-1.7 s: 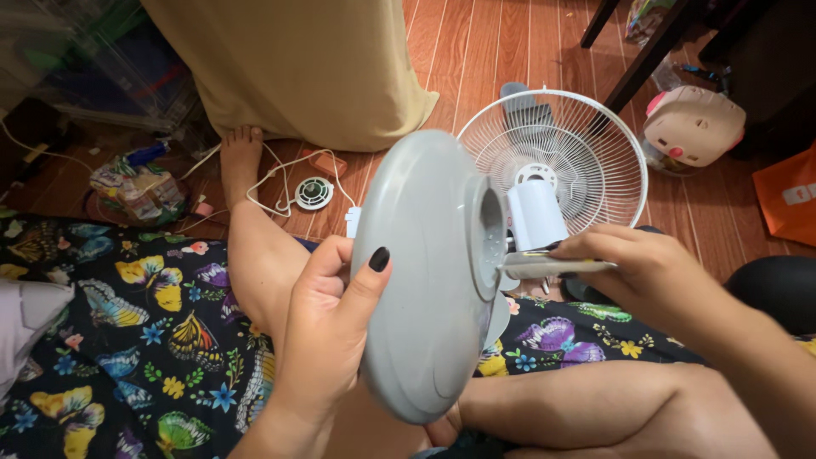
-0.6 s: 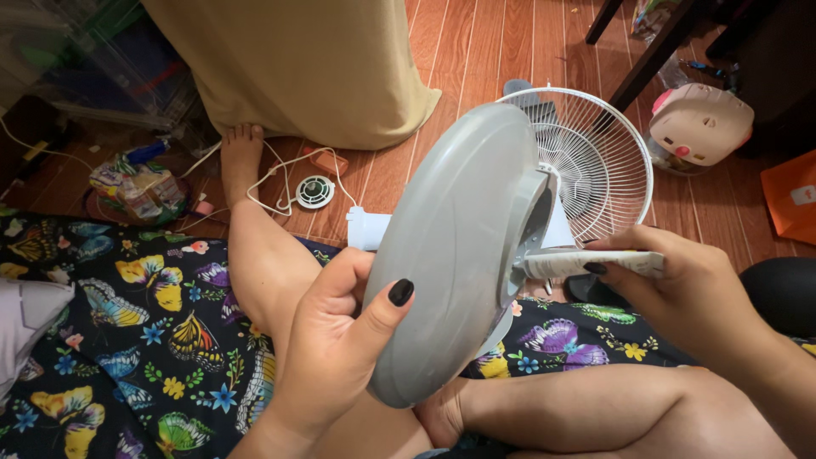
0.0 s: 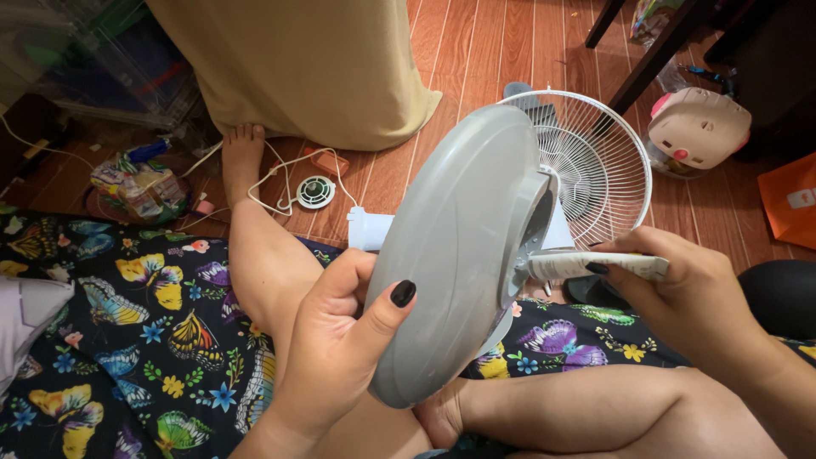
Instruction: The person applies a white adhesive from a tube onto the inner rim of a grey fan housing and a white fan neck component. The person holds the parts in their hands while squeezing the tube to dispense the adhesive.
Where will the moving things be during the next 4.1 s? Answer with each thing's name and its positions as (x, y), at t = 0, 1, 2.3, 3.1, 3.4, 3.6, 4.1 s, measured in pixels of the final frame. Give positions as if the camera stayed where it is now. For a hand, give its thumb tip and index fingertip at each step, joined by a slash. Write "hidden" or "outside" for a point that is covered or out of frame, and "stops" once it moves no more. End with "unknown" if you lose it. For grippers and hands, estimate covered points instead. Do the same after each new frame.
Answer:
grey round plastic fan base: (459, 255) (459, 256) (464, 258) (471, 238) stops
white adhesive tube: (594, 265) (605, 272) (605, 279) (619, 287) (627, 291) (634, 293) (611, 305)
left hand: (403, 293)/(405, 289) (402, 295)/(402, 291) (402, 300)/(403, 295) (374, 301)/(379, 283) (375, 302)/(380, 285) (369, 300)/(374, 285) (348, 296)/(356, 286)
right hand: (603, 271)/(615, 258) (612, 276)/(623, 262) (606, 280)/(625, 273) (631, 290)/(640, 279) (636, 301)/(644, 285) (642, 299)/(650, 286) (622, 314)/(629, 293)

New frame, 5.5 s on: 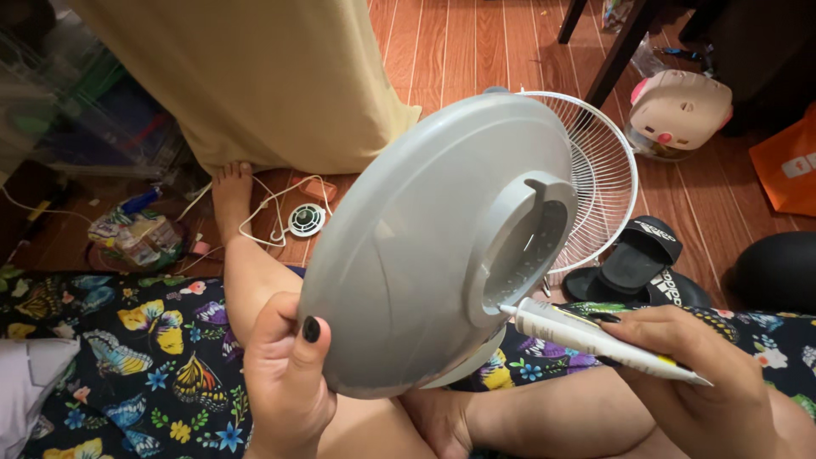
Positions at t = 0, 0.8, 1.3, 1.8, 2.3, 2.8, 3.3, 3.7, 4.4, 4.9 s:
grey round plastic fan base: (436, 245) (439, 250) (434, 248) (438, 245) (437, 251) (443, 254) (445, 256) (439, 254) (442, 257) (448, 259)
white adhesive tube: (599, 342) (596, 322) (596, 331) (590, 323) (574, 323) (562, 315) (564, 319) (566, 329) (560, 322) (555, 322)
left hand: (315, 326)/(323, 320) (331, 323)/(340, 313) (328, 324)/(335, 314) (295, 300)/(309, 291) (288, 303)/(307, 280) (301, 309)/(314, 313) (303, 309)/(314, 311) (290, 304)/(305, 307) (286, 304)/(314, 269) (288, 303)/(317, 267)
right hand: (619, 355)/(619, 323) (609, 338)/(612, 308) (614, 354)/(611, 315) (608, 348)/(605, 308) (590, 339)/(583, 300) (574, 327)/(569, 301) (574, 329)/(577, 310) (581, 341)/(582, 324) (575, 336)/(570, 309) (569, 334)/(568, 314)

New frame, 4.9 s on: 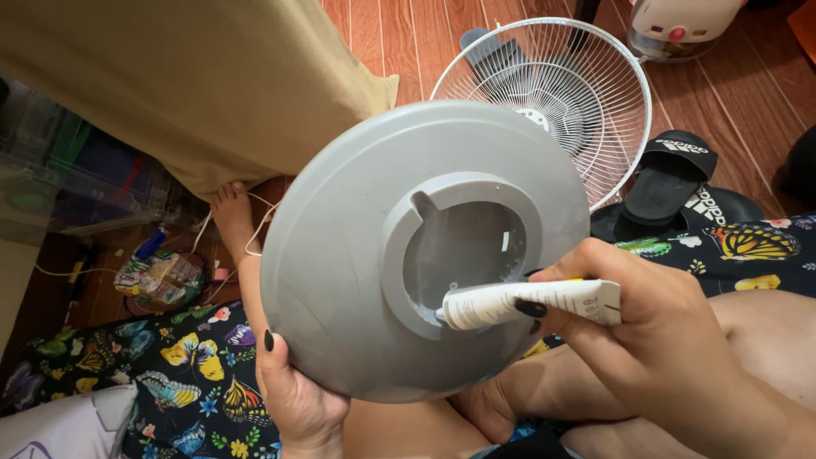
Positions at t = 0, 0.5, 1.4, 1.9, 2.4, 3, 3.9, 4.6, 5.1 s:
grey round plastic fan base: (425, 251) (427, 259) (447, 292) (400, 280) (393, 279) (387, 284) (383, 284) (371, 286) (368, 291)
white adhesive tube: (529, 303) (526, 285) (556, 246) (593, 254) (607, 260) (603, 280) (615, 274) (608, 264) (623, 272)
left hand: (268, 337)/(296, 292) (280, 337)/(302, 303) (309, 321)/(327, 303) (290, 334)/(304, 342) (288, 333)/(303, 341) (294, 334)/(309, 337) (291, 337)/(309, 343) stops
right hand: (546, 313)/(540, 293) (546, 294)/(536, 267) (576, 254)/(567, 232) (606, 261)/(604, 246) (619, 261)/(619, 250) (617, 293)/(614, 264) (629, 296)/(616, 247) (634, 287)/(606, 230) (642, 297)/(619, 243)

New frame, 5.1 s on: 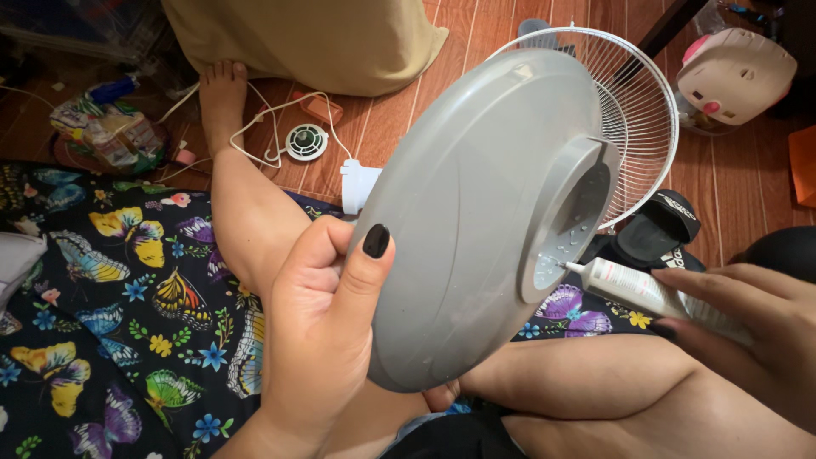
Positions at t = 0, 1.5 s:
white adhesive tube: (659, 297) (640, 289)
right hand: (668, 325)/(666, 270) (667, 331)/(661, 296)

